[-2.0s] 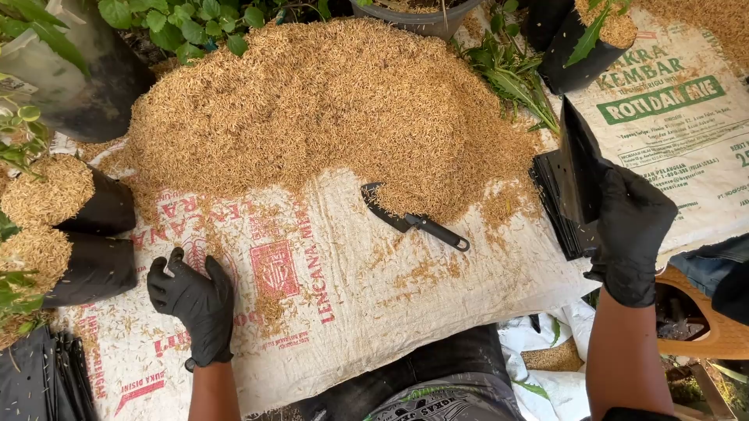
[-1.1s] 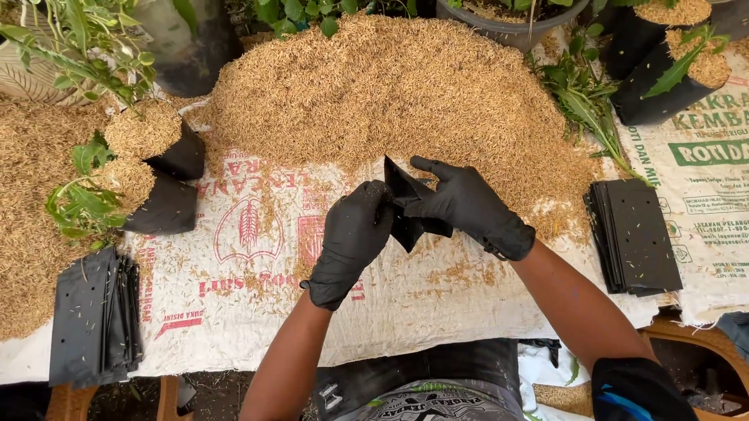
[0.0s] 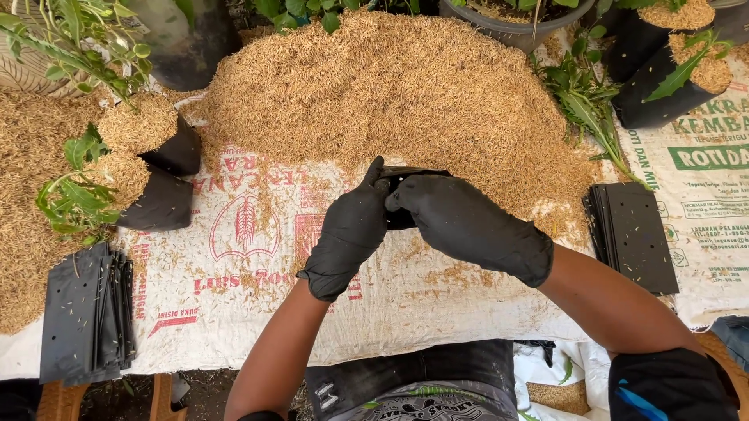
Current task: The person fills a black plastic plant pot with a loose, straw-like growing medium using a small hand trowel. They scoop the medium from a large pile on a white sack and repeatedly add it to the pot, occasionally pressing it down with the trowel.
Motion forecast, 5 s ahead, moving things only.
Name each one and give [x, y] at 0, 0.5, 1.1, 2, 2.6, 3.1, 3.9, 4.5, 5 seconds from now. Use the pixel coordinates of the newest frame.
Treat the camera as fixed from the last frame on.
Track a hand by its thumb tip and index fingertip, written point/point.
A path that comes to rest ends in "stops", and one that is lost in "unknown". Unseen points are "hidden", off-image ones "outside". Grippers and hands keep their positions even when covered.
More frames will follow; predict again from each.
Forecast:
black plastic bag pot: [401, 194] [405, 189] [393, 181] [400, 178] [402, 183] [398, 181] [402, 175] [405, 177] [408, 178]
small black hand trowel: [470, 221] [470, 221] [470, 221] [470, 221] [470, 221] [470, 221] [495, 195] [536, 239] [502, 154]
left hand: [386, 209]/[389, 183] [380, 203]/[387, 183] [366, 181]/[371, 157] [378, 183]/[378, 170] [373, 180]/[377, 160] [368, 179]/[381, 157] [392, 168]/[384, 147] [378, 182]/[391, 148] [383, 178]/[394, 148]
right hand: [399, 213]/[392, 207] [391, 202]/[394, 197] [423, 210]/[421, 203] [395, 193]/[378, 177] [385, 184]/[373, 178] [450, 210]/[455, 182] [541, 216]/[530, 210] [548, 262]/[561, 260] [503, 167]/[508, 158]

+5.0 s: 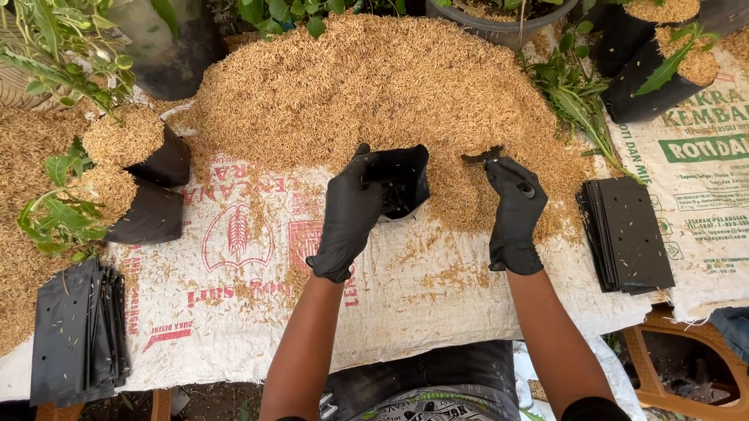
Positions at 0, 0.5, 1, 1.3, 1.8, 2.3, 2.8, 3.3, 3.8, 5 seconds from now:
small black hand trowel: [491, 158] [482, 146] [492, 149] [487, 151] [444, 173] [404, 186] [425, 176] [527, 225] [498, 176] [490, 149]
left hand: [374, 185]/[384, 154] [371, 186]/[381, 154] [370, 183]/[374, 150] [375, 181]/[378, 147] [370, 186]/[382, 143] [369, 185]/[373, 147] [370, 186]/[373, 148] [332, 163]/[330, 140] [342, 189]/[348, 164] [349, 195]/[351, 162]
right hand: [495, 168]/[500, 159] [491, 153]/[495, 140] [521, 156]/[529, 146] [528, 154]/[537, 147] [473, 165]/[475, 156] [414, 186]/[412, 172] [448, 171]/[451, 162] [573, 199]/[557, 207] [529, 157]/[517, 164] [504, 148]/[516, 148]

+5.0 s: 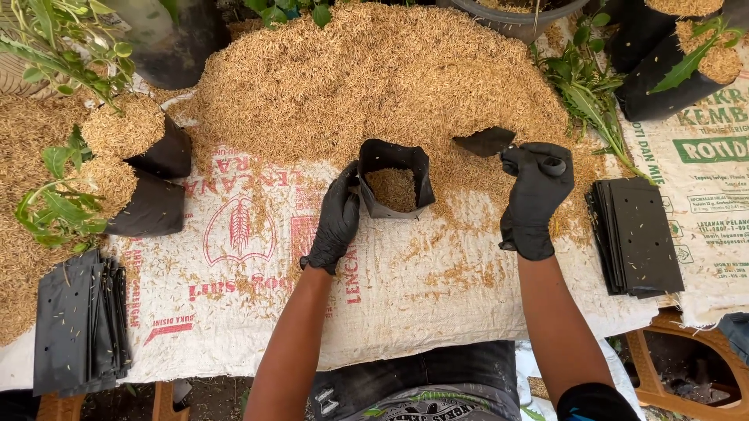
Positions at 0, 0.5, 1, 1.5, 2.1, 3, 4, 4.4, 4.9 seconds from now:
small black hand trowel: [501, 146] [478, 128] [470, 120] [492, 129] [496, 165] [434, 181] [453, 162] [634, 185] [547, 153]
left hand: [354, 191]/[356, 157] [358, 191]/[360, 156] [356, 190]/[357, 156] [352, 191]/[352, 156] [384, 168]/[374, 147] [372, 185]/[373, 142] [376, 186]/[374, 140] [335, 174]/[329, 153] [343, 185]/[334, 160]
right hand: [515, 146]/[529, 146] [488, 132]/[500, 133] [485, 131]/[494, 124] [516, 139]/[526, 135] [529, 175]/[537, 169] [459, 178]/[462, 171] [477, 152]/[480, 141] [678, 190]/[667, 182] [577, 145]/[575, 143]

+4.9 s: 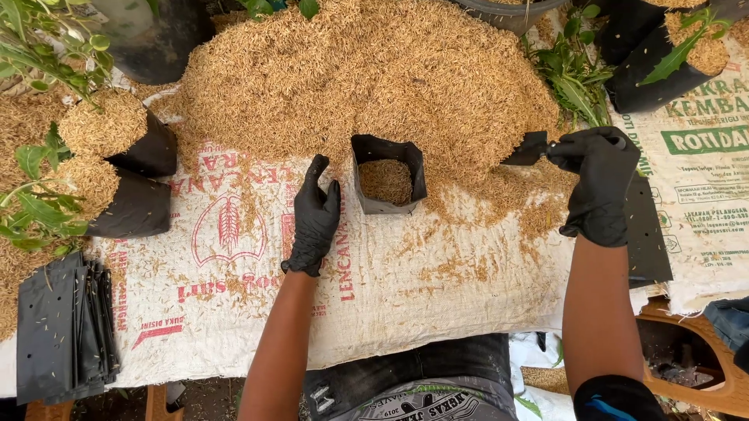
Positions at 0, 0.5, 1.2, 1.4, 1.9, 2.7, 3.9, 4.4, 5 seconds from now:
small black hand trowel: [538, 149] [533, 111] [494, 155] [486, 126] [468, 63] [560, 161] [485, 135] [472, 133] [471, 139]
left hand: [334, 183]/[324, 157] [340, 190]/[327, 159] [342, 194]/[327, 159] [343, 195]/[327, 158] [343, 198]/[330, 158] [345, 199]/[331, 158] [344, 198]/[329, 159] [329, 172]/[329, 153] [410, 138]/[412, 133]
right hand: [568, 139]/[566, 138] [583, 83]/[577, 82] [523, 124]/[512, 134] [511, 89]/[499, 106] [524, 30]/[509, 41] [608, 161]/[609, 158] [520, 138]/[522, 135] [497, 128]/[500, 125] [491, 134]/[496, 127]

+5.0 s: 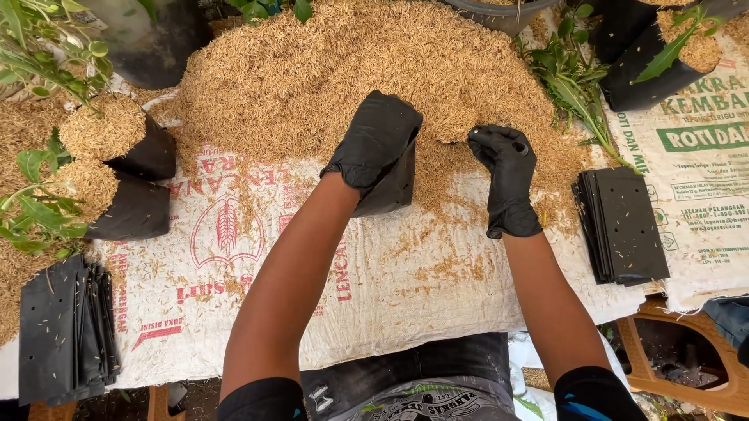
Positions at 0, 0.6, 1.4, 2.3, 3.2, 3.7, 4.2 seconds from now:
small black hand trowel: [466, 138] [495, 134] [427, 171] [448, 163] [475, 144] [536, 152] [490, 144]
left hand: [405, 138]/[408, 132] [373, 169]/[370, 153] [360, 183]/[362, 143] [362, 179]/[357, 133] [347, 203]/[339, 166] [351, 202]/[344, 167] [352, 207]/[348, 167]
right hand: [485, 132]/[490, 126] [530, 132]/[527, 125] [452, 158]/[454, 154] [490, 151]/[491, 148] [512, 117]/[503, 125] [584, 136]/[589, 140] [524, 140]/[527, 141]

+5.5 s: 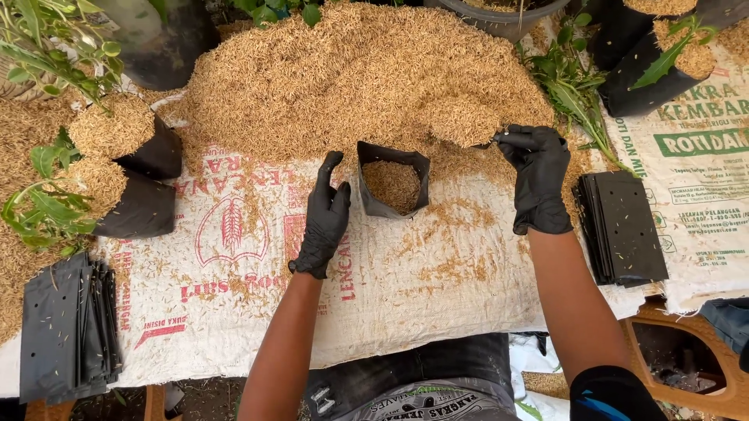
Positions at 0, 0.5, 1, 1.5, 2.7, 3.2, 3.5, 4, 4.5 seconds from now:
small black hand trowel: [490, 136] [493, 136] [428, 177] [416, 185] [412, 196] [402, 181] [408, 189] [528, 139] [567, 162]
left hand: [342, 179]/[335, 146] [370, 184]/[382, 152] [374, 192]/[374, 142] [375, 191]/[377, 142] [375, 196]/[380, 146] [380, 190]/[383, 145] [376, 193]/[378, 146] [374, 192]/[377, 145] [365, 195]/[378, 144]
right hand: [534, 126]/[529, 134] [552, 128]/[539, 124] [447, 166]/[454, 165] [433, 182]/[437, 172] [440, 207]/[419, 204] [435, 204]/[411, 200] [445, 207]/[422, 208] [596, 141]/[586, 136] [598, 167]/[590, 161]

